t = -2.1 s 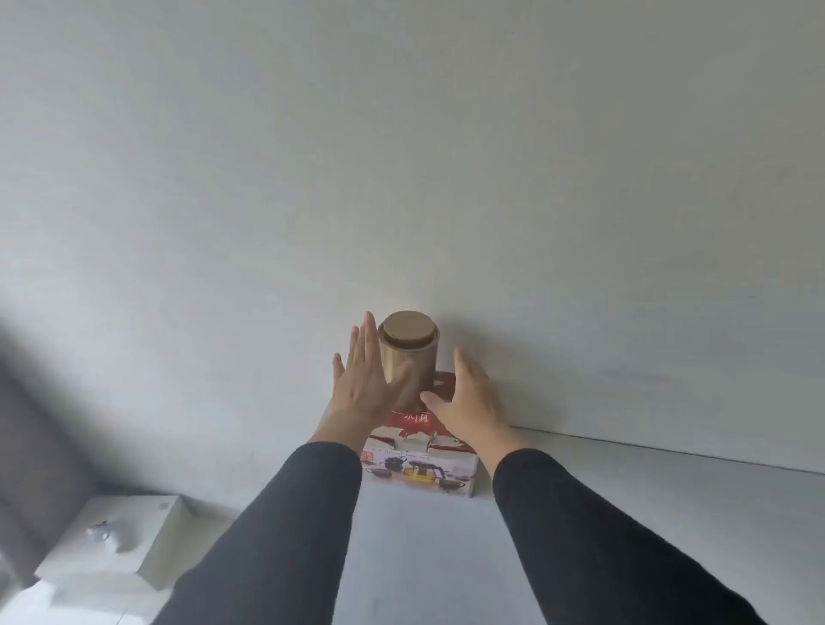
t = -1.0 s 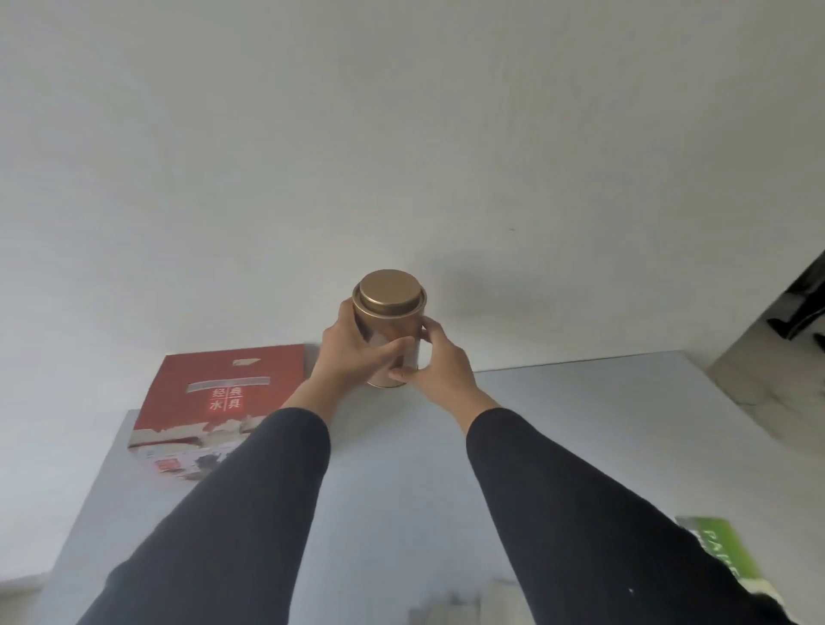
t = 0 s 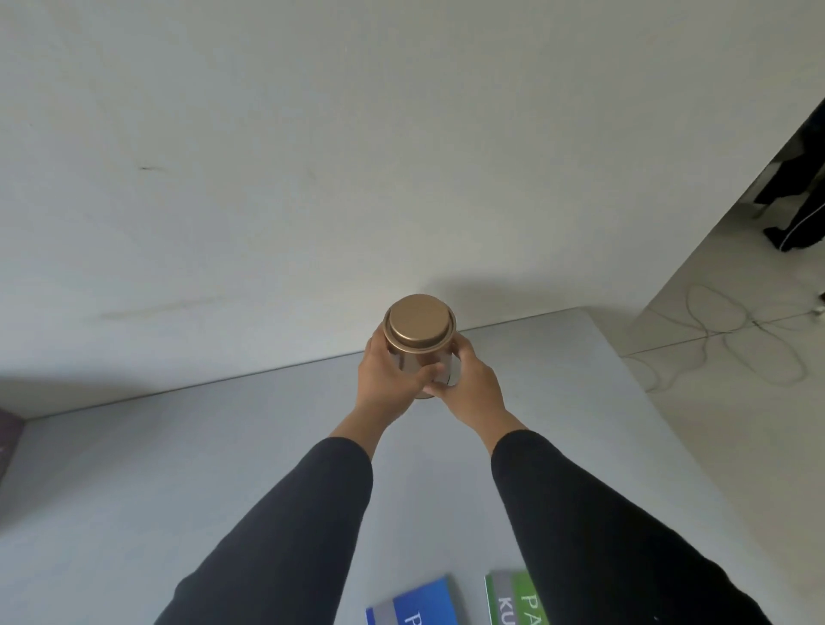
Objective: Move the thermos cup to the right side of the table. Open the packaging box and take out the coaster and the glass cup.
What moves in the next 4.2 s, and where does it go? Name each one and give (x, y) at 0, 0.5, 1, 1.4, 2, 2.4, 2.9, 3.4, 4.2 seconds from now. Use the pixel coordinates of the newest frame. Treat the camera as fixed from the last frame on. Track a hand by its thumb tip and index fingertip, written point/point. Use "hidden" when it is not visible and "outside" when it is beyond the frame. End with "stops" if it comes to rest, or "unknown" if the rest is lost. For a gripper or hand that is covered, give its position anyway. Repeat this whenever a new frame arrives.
red cardboard packaging box: (9, 441) (9, 441) (9, 441) (9, 441) outside outside outside outside outside
left hand: (442, 366)/(403, 318) (451, 359)/(404, 317) (375, 375)/(311, 341) (45, 433)/outside outside outside outside outside outside
right hand: (422, 381)/(443, 336) (431, 366)/(455, 330) (414, 401)/(456, 364) (142, 458)/(229, 397) outside outside outside outside outside

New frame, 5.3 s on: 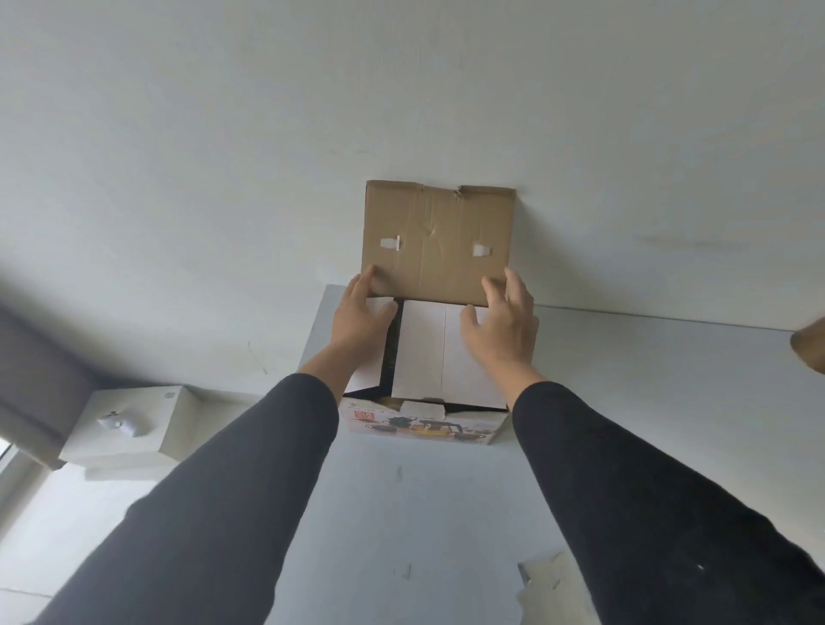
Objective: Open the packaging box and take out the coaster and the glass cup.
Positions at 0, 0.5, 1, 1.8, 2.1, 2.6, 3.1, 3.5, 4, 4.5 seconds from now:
red cardboard packaging box: (428, 354) (426, 358) (425, 372) (426, 359) stops
round wooden coaster: hidden hidden (456, 377) (462, 357) (460, 351) (457, 349) (459, 350) (495, 322) (711, 344) (739, 373)
round wooden coaster: hidden hidden hidden hidden hidden hidden (421, 396) (422, 375) (593, 324) (640, 359)
left hand: (391, 297)/(373, 263) (354, 318)/(352, 279) (345, 383)/(343, 359) (403, 403)/(412, 377) (394, 384)/(415, 383) (405, 399)/(433, 378) (402, 388)/(416, 377) (419, 353)/(422, 339) (567, 310)/(557, 321) (623, 352)/(608, 357)
right hand: (472, 307)/(483, 279) (388, 368)/(396, 363) (500, 357)/(509, 341) (451, 387)/(482, 340) (444, 387)/(471, 320) (438, 384)/(468, 309) (437, 386)/(465, 317) (467, 363)/(517, 272) (675, 384)/(735, 294) (718, 398)/(752, 344)

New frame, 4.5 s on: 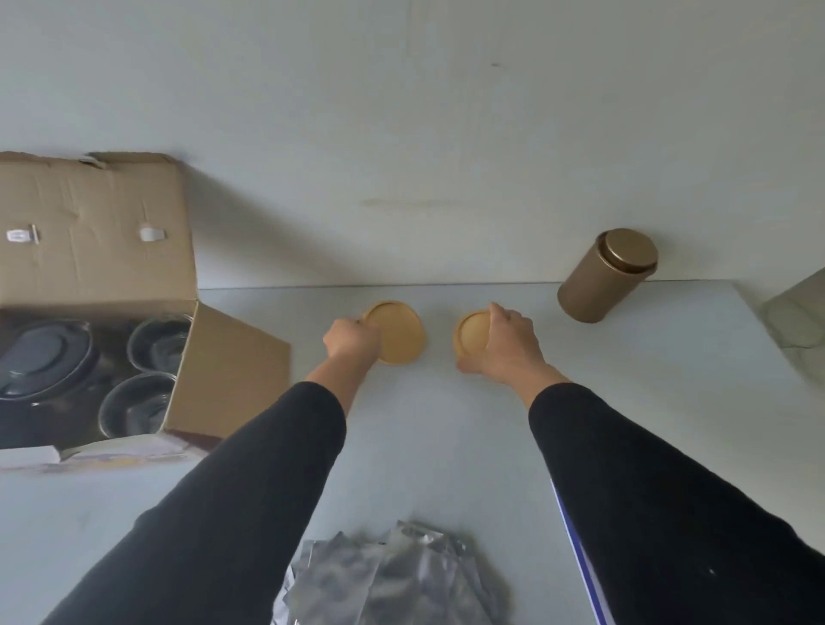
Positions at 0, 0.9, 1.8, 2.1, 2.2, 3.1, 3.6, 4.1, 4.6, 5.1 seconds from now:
round wooden coaster: (393, 332) (414, 321) (407, 326) stops
glass cup with black handle: (137, 406) (137, 406) (137, 406) (137, 406) (137, 406) (143, 394) (125, 386) (134, 393) (377, 390) (491, 385)
left hand: (368, 328)/(365, 334) (437, 336)/(388, 290) (396, 313)/(339, 255) (240, 305)/(196, 255) (162, 320)/(128, 271) (44, 414)/(16, 354) (44, 413)/(19, 353) (47, 407)/(19, 350) (299, 417)/(280, 357) (400, 425)/(368, 387)
right hand: (456, 364)/(494, 303) (464, 343)/(481, 285) (431, 303)/(460, 250) (307, 318)/(340, 257) (237, 336)/(276, 272) (103, 430)/(194, 371) (83, 425)/(169, 353) (82, 422)/(158, 364) (327, 400)/(398, 371) (459, 397)/(505, 374)

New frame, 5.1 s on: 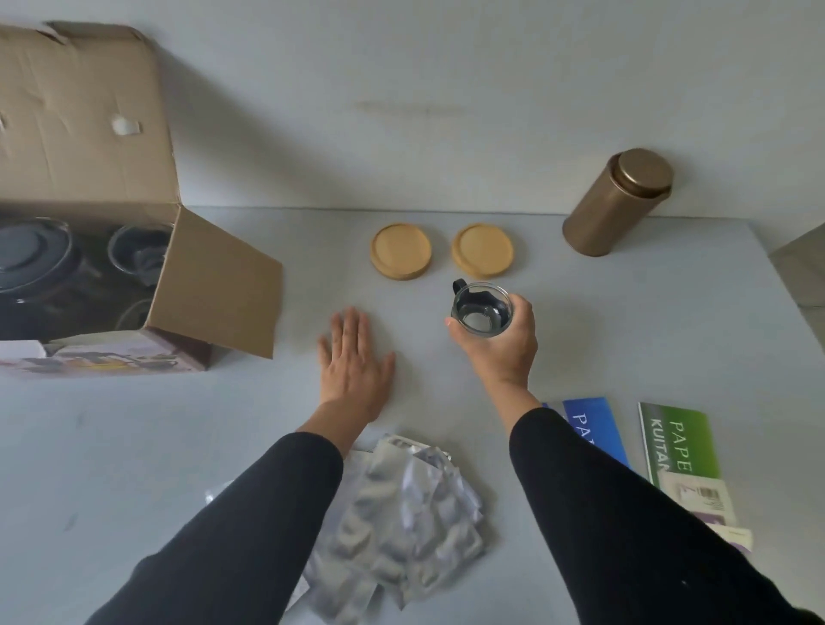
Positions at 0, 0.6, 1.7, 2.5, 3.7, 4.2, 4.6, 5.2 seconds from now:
glass cup with black handle: (139, 251) (139, 251) (139, 251) (140, 249) (360, 317) (376, 314) stops
left hand: (388, 347)/(356, 309) (390, 344)/(357, 308) (143, 423)/(115, 396) (189, 412)/(83, 377) (188, 396)/(96, 380) (187, 394)/(94, 379) (187, 396)/(94, 382) (184, 409)/(75, 376)
right hand: (448, 320)/(498, 299) (455, 317)/(504, 294) (125, 292)/(167, 243) (109, 286)/(172, 223) (313, 331)/(374, 299) (334, 333)/(391, 299) (336, 331)/(406, 290) (73, 288)/(94, 255)

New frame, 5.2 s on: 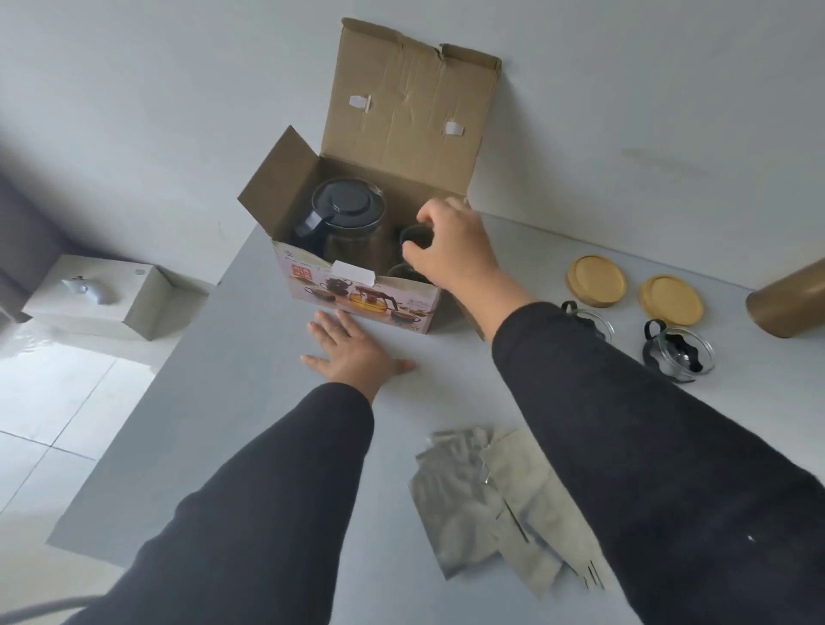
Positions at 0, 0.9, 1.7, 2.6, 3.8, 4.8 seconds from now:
glass cup with black handle: (407, 272) (404, 274) (401, 268) (403, 228) (682, 438) (698, 430)
left hand: (411, 362)/(334, 309) (413, 360)/(335, 311) (413, 363)/(334, 313) (415, 361)/(337, 310) (440, 373)/(374, 344) (423, 372)/(367, 351)
right hand: (406, 243)/(420, 222) (426, 275)/(389, 262) (416, 288)/(398, 253) (390, 261)/(411, 215) (664, 464)/(695, 417) (655, 390)/(654, 344)

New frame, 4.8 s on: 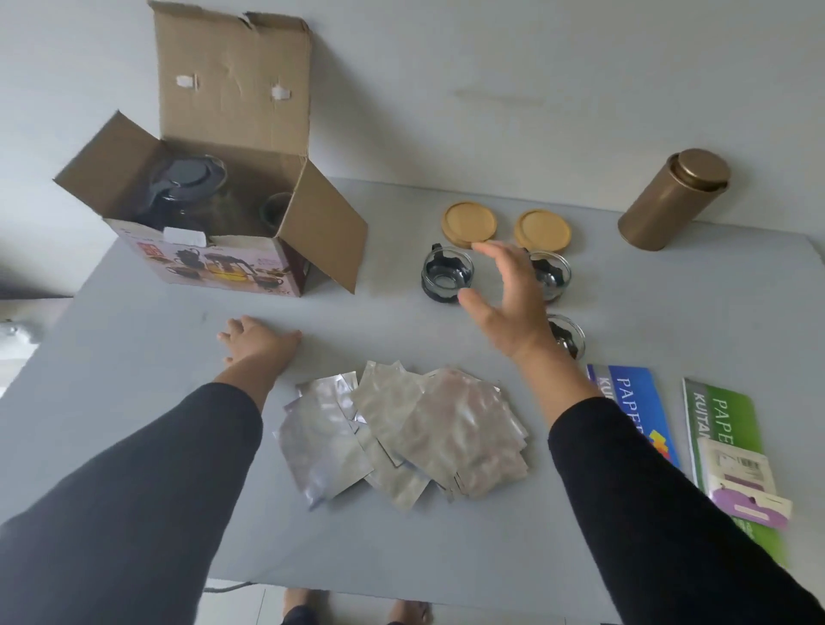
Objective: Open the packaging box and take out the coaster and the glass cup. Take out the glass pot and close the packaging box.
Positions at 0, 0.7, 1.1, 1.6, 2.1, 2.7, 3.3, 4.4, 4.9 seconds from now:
glass cup with black handle: (277, 210) (277, 210) (271, 216) (242, 183) (330, 206) (436, 325) (436, 322) hidden (347, 283)
left hand: (293, 330)/(239, 320) (270, 316)/(184, 289) (268, 313)/(188, 287) (267, 311)/(188, 288) (262, 321)/(214, 288) (261, 320)/(216, 293) (262, 319)/(217, 291) (161, 212)/(138, 176) (159, 197)/(134, 172)
right hand: (461, 289)/(469, 252) (253, 223)/(269, 191) (260, 232)/(283, 194) (223, 208)/(255, 155) (295, 227)/(354, 182) (407, 338)/(452, 307) (406, 337)/(461, 294) (213, 214)/(246, 170) (146, 218)/(183, 235)

